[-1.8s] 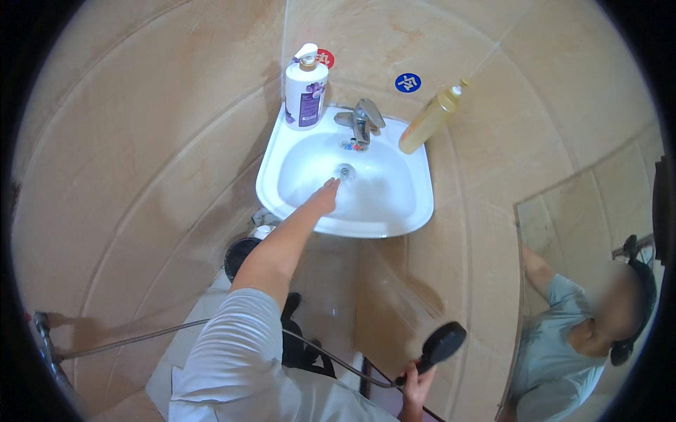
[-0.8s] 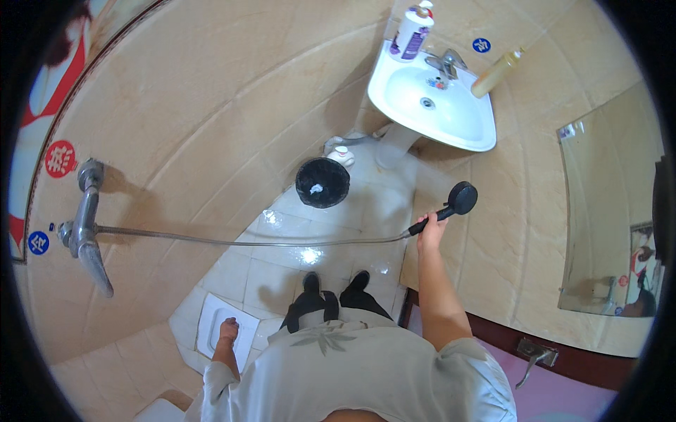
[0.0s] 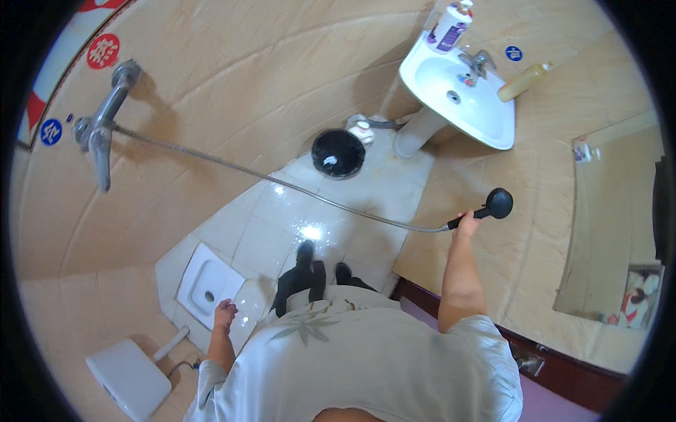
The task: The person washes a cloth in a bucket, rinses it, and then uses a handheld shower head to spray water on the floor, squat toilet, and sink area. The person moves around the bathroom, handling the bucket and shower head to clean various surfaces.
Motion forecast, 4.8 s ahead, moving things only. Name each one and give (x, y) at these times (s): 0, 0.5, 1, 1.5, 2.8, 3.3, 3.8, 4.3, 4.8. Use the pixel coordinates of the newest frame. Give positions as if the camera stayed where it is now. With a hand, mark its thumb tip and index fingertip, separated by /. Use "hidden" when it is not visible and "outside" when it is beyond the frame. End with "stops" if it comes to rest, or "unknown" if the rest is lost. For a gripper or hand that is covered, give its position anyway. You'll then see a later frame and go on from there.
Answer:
black handheld shower head: (492, 207) (425, 221) (472, 236) (419, 286) (408, 257) (480, 237) (470, 207) (474, 208) (471, 173)
left hand: (233, 307)/(231, 300) (259, 356)/(256, 350) (250, 349)/(248, 343) (232, 354)/(231, 349) (257, 363)/(255, 356) (262, 355)/(259, 349) (265, 345)/(264, 340) (293, 273)/(294, 265) (309, 271)/(309, 263)
right hand: (468, 210)/(475, 211) (412, 235)/(415, 234) (451, 250)/(461, 246) (398, 297)/(405, 294) (393, 272)/(396, 272) (455, 243)/(460, 241) (447, 217)/(452, 216) (451, 216)/(462, 213) (449, 175)/(452, 176)

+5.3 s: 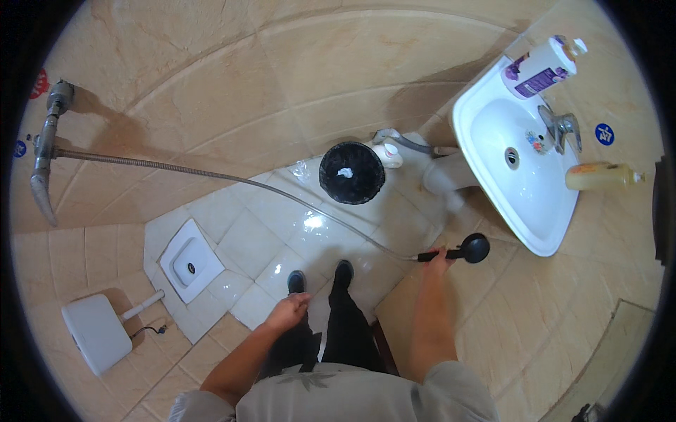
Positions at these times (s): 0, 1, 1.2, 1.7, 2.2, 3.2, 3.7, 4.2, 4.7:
black handheld shower head: (468, 250) (292, 235) (291, 238) (334, 212) (336, 157) (352, 190) (385, 260) (383, 297) (345, 336)
waste bin with black liner: (352, 173) (352, 173) (355, 173) (415, 250) (410, 255) stops
left hand: (305, 305)/(308, 295) (290, 262)/(284, 256) (285, 262)/(280, 254) (318, 235)/(314, 227) (335, 189)/(333, 185) (326, 217)/(327, 207) (358, 286)/(358, 275) (351, 324)/(353, 310) (314, 350)/(318, 339)
right hand: (441, 247)/(449, 248) (357, 213)/(355, 219) (360, 198)/(362, 202) (406, 281)/(405, 281) (389, 287)/(386, 289) (385, 304)/(383, 301) (397, 322)/(396, 319) (400, 335)/(399, 332) (383, 361)/(382, 356)

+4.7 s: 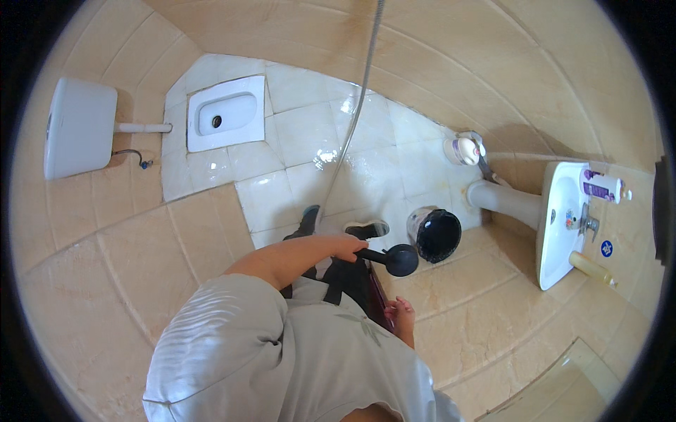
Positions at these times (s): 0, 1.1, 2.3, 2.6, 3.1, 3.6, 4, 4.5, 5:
black handheld shower head: (394, 260) (380, 227) (344, 146) (312, 100) (270, 21) (250, 98) (273, 205) (326, 314) (345, 254)
left hand: (354, 259)/(362, 251) (337, 231)/(346, 221) (312, 173)/(313, 160) (293, 147)/(290, 134) (290, 70)/(279, 66) (298, 98)/(287, 100) (346, 222)/(333, 219) (402, 293)/(399, 289) (396, 299)/(394, 294)
right hand: (397, 302)/(396, 297) (410, 297)/(408, 297) (412, 273)/(411, 275) (425, 247)/(424, 247) (437, 138)/(436, 140) (308, 113)/(284, 98) (315, 183)/(296, 179) (337, 276)/(324, 281) (362, 222)/(350, 224)

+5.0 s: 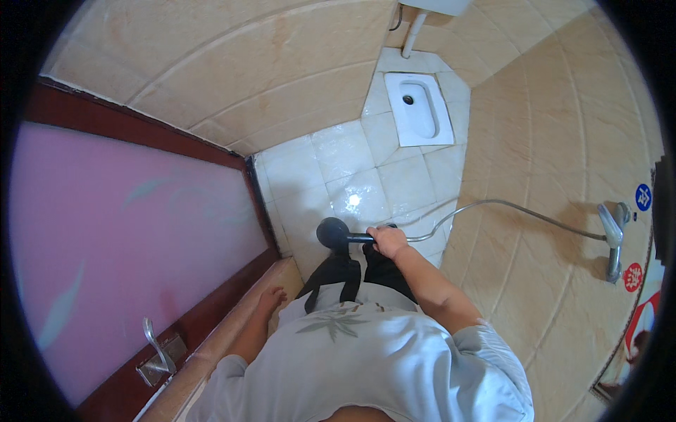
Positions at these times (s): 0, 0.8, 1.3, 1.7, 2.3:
black handheld shower head: (339, 234) (380, 234) (410, 229) (408, 209) (394, 148)
left hand: (282, 291)/(284, 288) (282, 290)/(284, 286) (283, 274)/(285, 269) (278, 257)/(281, 253) (289, 256)/(285, 251)
right hand: (375, 245)/(372, 235) (414, 246)/(412, 237) (436, 252)/(435, 243) (434, 235)/(434, 224) (423, 168)/(421, 156)

